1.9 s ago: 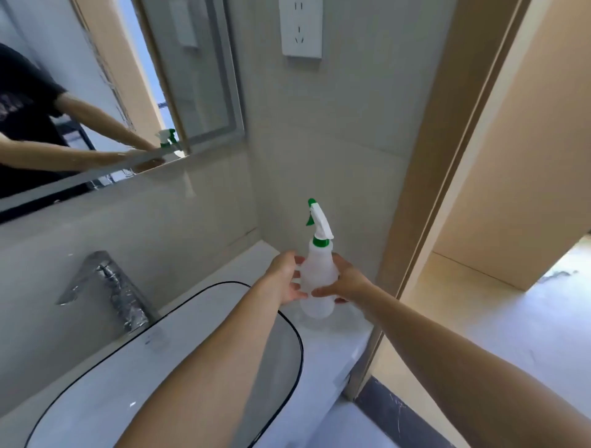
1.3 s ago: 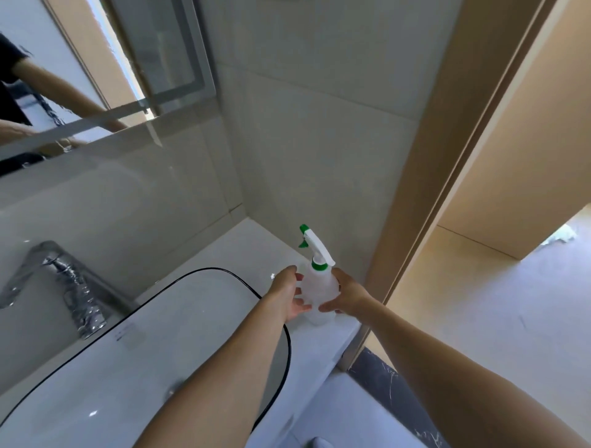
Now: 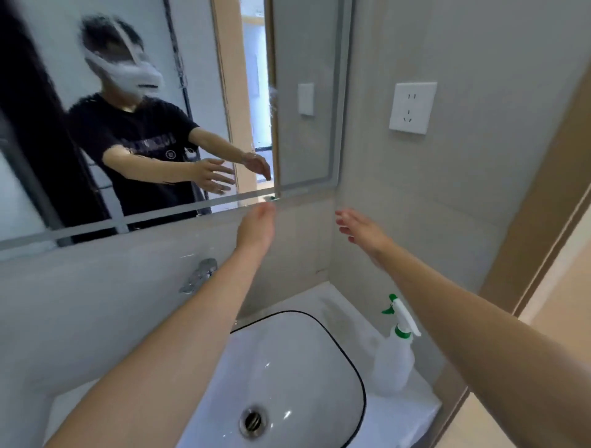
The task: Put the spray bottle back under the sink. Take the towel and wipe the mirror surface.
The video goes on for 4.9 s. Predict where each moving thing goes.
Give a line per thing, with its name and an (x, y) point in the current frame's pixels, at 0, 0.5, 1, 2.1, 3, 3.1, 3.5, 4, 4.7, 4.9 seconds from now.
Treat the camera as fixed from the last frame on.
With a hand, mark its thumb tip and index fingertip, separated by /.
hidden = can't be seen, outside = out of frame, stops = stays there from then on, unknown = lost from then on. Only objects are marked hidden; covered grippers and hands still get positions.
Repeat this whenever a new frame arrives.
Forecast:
left hand: (273, 203)/(276, 210) (66, 197)/(61, 191) outside outside outside outside outside outside outside outside
right hand: (343, 218)/(336, 216) (106, 223)/(104, 215) outside outside outside outside outside outside outside outside

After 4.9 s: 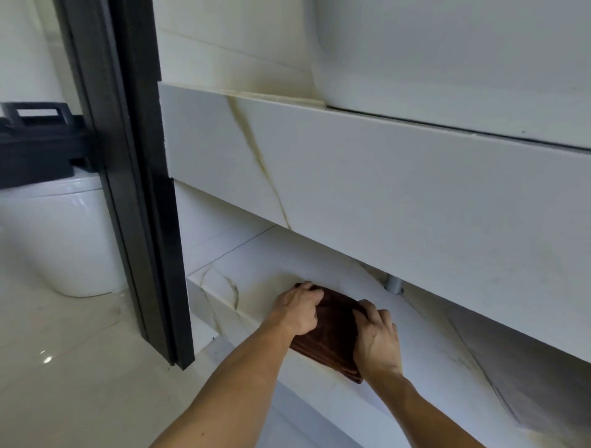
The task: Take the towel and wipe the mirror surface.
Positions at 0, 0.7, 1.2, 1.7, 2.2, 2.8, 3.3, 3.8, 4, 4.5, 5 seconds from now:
folded brown towel: (334, 331) (268, 313) outside hidden hidden outside outside outside outside outside hidden
left hand: (311, 309)/(316, 304) (252, 303)/(250, 294) outside unknown
right hand: (362, 338)/(354, 316) (297, 312)/(287, 288) (12, 172)/(9, 134) unknown

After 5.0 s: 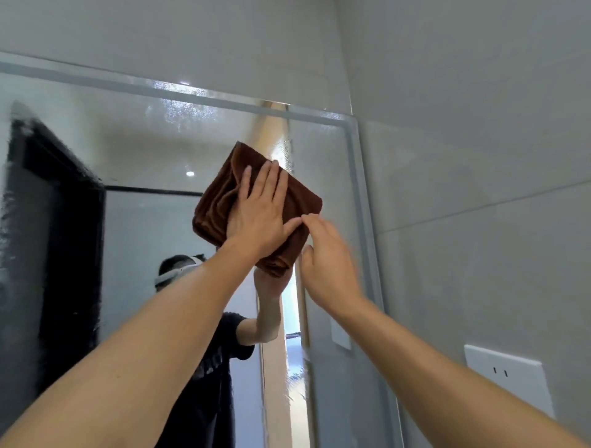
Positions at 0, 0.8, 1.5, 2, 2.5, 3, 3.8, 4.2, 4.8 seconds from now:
folded brown towel: (258, 208) (281, 173) (257, 147) (127, 141) (301, 141) (332, 140) (327, 287) (328, 267) (336, 324)
left hand: (300, 215)/(281, 172) (325, 175)/(307, 138) (297, 149)/(283, 114) (171, 114)/(121, 90) (339, 147)/(330, 116) (358, 146)/(358, 116) (362, 312)/(362, 269) (371, 285)/(362, 245) (382, 340)/(375, 302)
right hand: (311, 242)/(303, 215) (362, 207)/(354, 178) (329, 200)/(330, 173) (287, 189)/(287, 155) (356, 187)/(355, 166) (372, 198)/(365, 190) (388, 265)/(378, 243) (389, 300)/(378, 283) (383, 326)/(370, 309)

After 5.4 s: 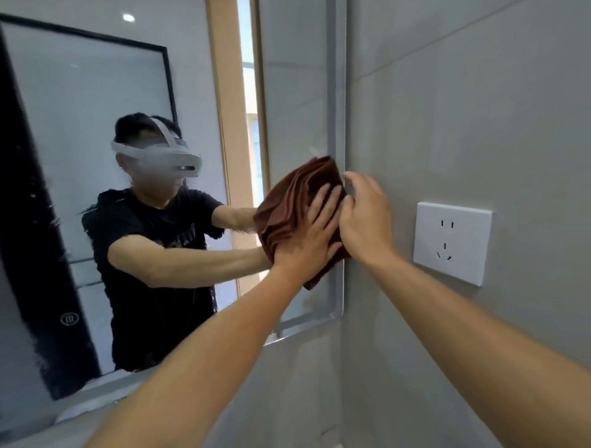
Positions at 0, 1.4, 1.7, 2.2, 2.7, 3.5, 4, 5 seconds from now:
folded brown towel: (302, 220) (115, 188) (155, 316) outside outside outside outside outside
left hand: (337, 236)/(339, 195) (169, 218)/(166, 157) (190, 344)/(201, 292) (46, 210)/(22, 136) (28, 393)/(55, 335) outside outside unknown
right hand: (352, 194)/(344, 172) (247, 178)/(234, 148) (236, 186)/(231, 154) (174, 173)/(167, 134) (41, 185)/(40, 140) outside outside outside

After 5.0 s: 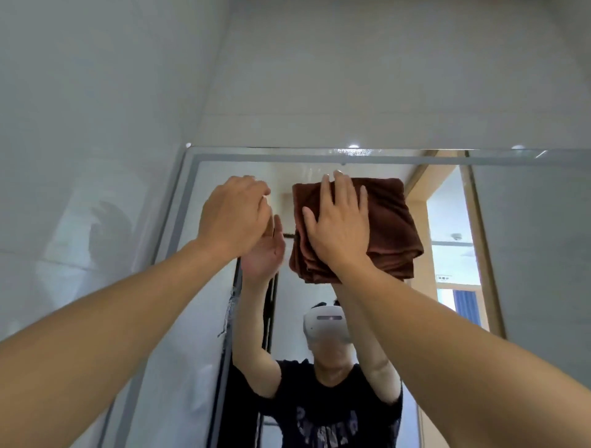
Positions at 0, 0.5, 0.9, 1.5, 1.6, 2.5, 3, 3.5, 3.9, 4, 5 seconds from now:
folded brown towel: (354, 229) (372, 231) (354, 184) (434, 185) (422, 183) (262, 237) (228, 180) (193, 284) (194, 391) (229, 314) (240, 312)
left hand: (260, 197)/(266, 193) (283, 209)/(280, 199) (246, 188)/(240, 175) (289, 209)/(289, 185) (270, 211)/(272, 186) (181, 262)/(180, 239) (156, 195)/(161, 177) (122, 272)/(133, 245) (96, 360)/(117, 328) (100, 346)/(117, 312) (64, 355)/(87, 309)
right hand: (308, 208)/(332, 178) (345, 215)/(352, 189) (315, 171)/(330, 144) (391, 165)/(413, 141) (378, 161)/(402, 139) (226, 239)/(240, 197) (189, 173)/(193, 145) (137, 300)/(154, 250) (150, 426)/(151, 355) (190, 330)/(196, 278) (195, 323)/(211, 271)

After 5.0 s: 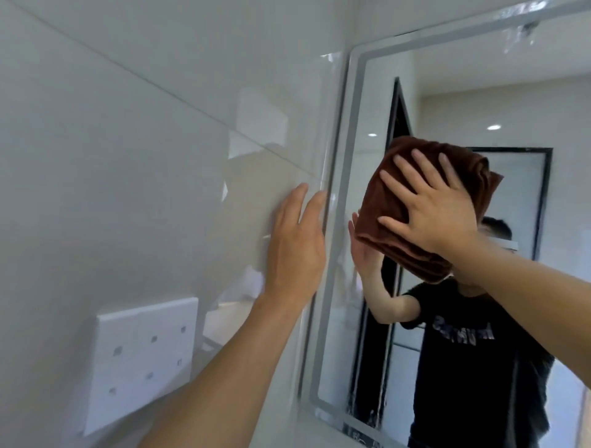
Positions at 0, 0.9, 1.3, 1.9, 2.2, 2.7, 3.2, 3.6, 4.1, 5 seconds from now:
folded brown towel: (425, 207) (387, 345) (338, 362) outside outside outside (540, 261) outside (574, 141) (441, 101)
left hand: (309, 223)/(316, 194) (287, 297)/(300, 271) (294, 312)/(304, 287) (390, 326)/(396, 293) (520, 359)/(531, 317) (466, 262)/(475, 224) (424, 229)/(426, 198) (423, 213)/(424, 181) (489, 129)/(487, 100) (403, 83)/(394, 60)
right hand: (383, 214)/(391, 171) (360, 364)/(344, 320) (312, 379)/(311, 333) outside/(411, 434) outside (576, 334)/outside (488, 270)/(496, 216) outside (524, 156)/(530, 101) (398, 105)/(414, 58)

